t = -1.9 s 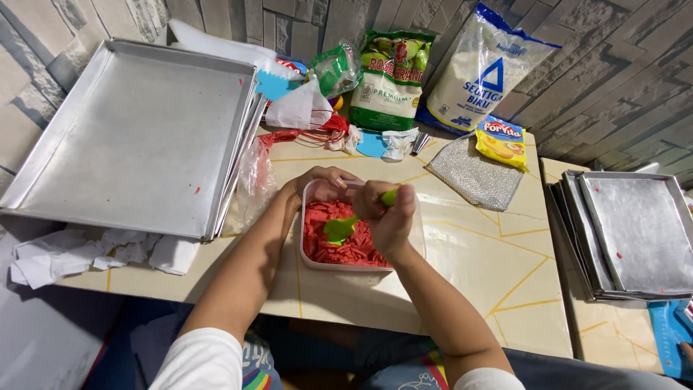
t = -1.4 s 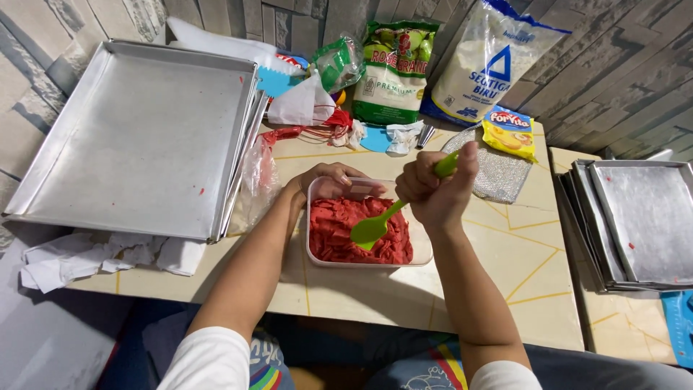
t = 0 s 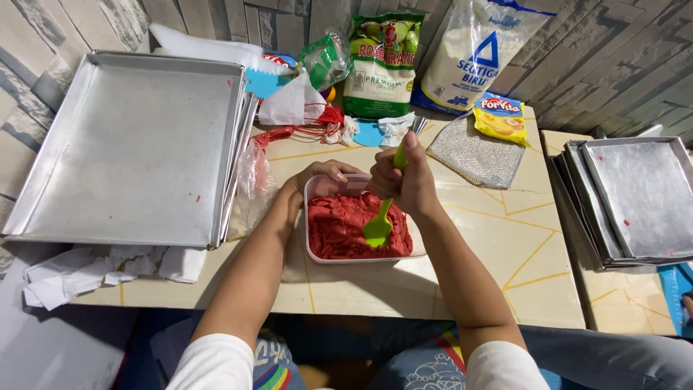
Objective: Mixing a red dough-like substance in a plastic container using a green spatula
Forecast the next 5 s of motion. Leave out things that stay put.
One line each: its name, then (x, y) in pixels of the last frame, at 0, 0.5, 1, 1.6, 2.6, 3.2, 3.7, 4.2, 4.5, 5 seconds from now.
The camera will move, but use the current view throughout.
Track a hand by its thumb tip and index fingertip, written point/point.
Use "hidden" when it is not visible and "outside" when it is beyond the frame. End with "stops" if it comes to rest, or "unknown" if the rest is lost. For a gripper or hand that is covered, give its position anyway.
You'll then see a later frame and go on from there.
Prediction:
green silicone spatula: (386, 206) (409, 196) (394, 195) (410, 186) (410, 179) (410, 182) (396, 185) (386, 196) (376, 201) (398, 185)
right hand: (416, 132)/(402, 176) (484, 118)/(449, 160) (433, 111)/(415, 155) (484, 113)/(446, 153) (497, 126)/(450, 160) (493, 133)/(447, 166) (449, 126)/(420, 160) (457, 116)/(425, 156) (423, 118)/(401, 161) (492, 121)/(448, 156)

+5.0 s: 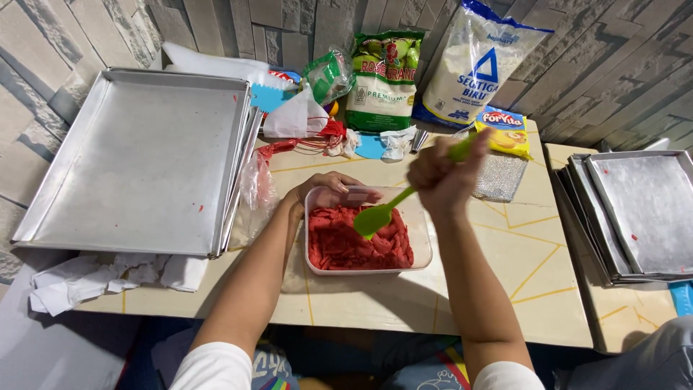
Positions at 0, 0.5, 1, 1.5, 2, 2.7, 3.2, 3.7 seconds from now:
green silicone spatula: (401, 197) (377, 207) (367, 209) (355, 222) (355, 250) (363, 227) (361, 224) (381, 227)
right hand: (493, 135)/(450, 169) (419, 138)/(398, 178) (460, 168)/(413, 194) (423, 190)/(382, 221) (454, 229)/(405, 256) (439, 175)/(400, 214) (423, 185)/(392, 222) (484, 187)/(441, 222)

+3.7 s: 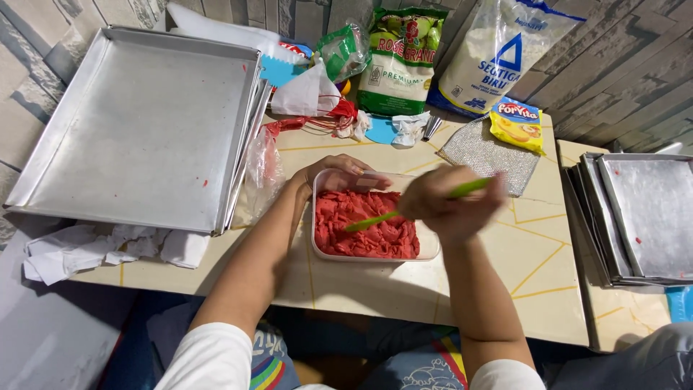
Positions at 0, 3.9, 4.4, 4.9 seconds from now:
green silicone spatula: (392, 214) (450, 216) (450, 216) (437, 206)
left hand: (359, 173)/(386, 181) (366, 179)/(392, 183) (352, 181)/(390, 185) (345, 178)/(385, 181)

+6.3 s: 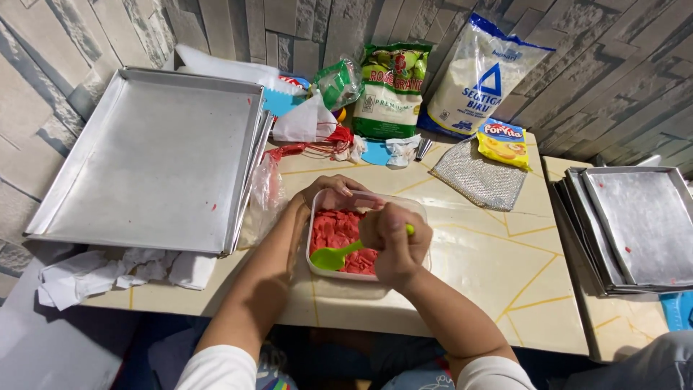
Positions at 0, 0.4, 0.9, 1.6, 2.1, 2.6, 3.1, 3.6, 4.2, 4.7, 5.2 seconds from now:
green silicone spatula: (351, 249) (348, 238) (361, 238) (418, 240) (386, 243) (389, 254) (377, 260) (376, 257) (368, 249) (400, 209) (354, 217)
right hand: (391, 219)/(385, 251) (392, 180)/(388, 214) (387, 205)/(394, 239) (478, 161)/(486, 190) (376, 182)/(395, 212) (414, 196)/(430, 227) (379, 210)/(392, 248) (435, 212)/(435, 244) (400, 187)/(401, 224) (496, 201)/(479, 226) (365, 240)/(383, 258)

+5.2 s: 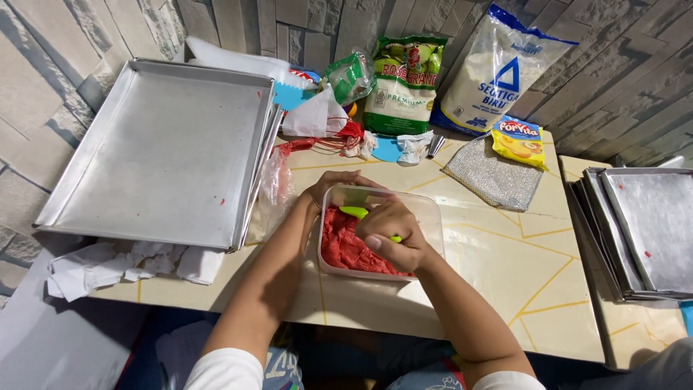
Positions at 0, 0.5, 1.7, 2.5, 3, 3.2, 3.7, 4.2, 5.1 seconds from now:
green silicone spatula: (361, 214) (381, 233) (364, 215) (379, 223) (429, 198) (400, 205) (405, 205) stops
left hand: (359, 180)/(385, 189) (349, 191)/(390, 193) stops
right hand: (371, 239)/(390, 257) (435, 237)/(441, 257) (434, 169)/(429, 202) (466, 172)/(451, 210) (509, 199)/(500, 226) (426, 217)/(438, 244) (433, 174)/(435, 206) (459, 168)/(460, 200) (464, 163)/(468, 192)

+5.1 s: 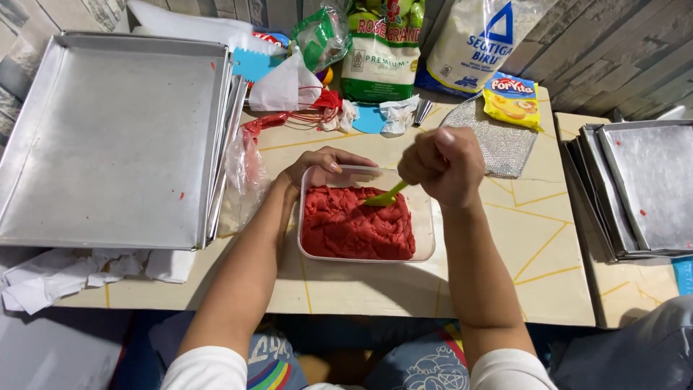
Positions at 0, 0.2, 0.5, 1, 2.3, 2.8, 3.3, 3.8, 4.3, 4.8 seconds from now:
green silicone spatula: (393, 192) (383, 195) (402, 186) (374, 204) (374, 196) (375, 188) (357, 199) (378, 200) (339, 197) (370, 199)
left hand: (334, 172)/(377, 166) (332, 171)/(374, 165) (333, 173)/(375, 165) (334, 170)/(373, 155) (337, 171)/(371, 150) (338, 171)/(375, 156) (338, 169)/(373, 153) (339, 171)/(374, 158) (338, 166)/(372, 151) (336, 169)/(372, 152)
right hand: (455, 138)/(461, 169) (415, 152)/(429, 184) (464, 189)/(468, 218) (424, 161)/(433, 197) (437, 142)/(437, 175) (437, 139)/(438, 170) (414, 142)/(419, 173) (472, 191)/(463, 218) (388, 188)/(402, 207) (447, 190)/(450, 212)

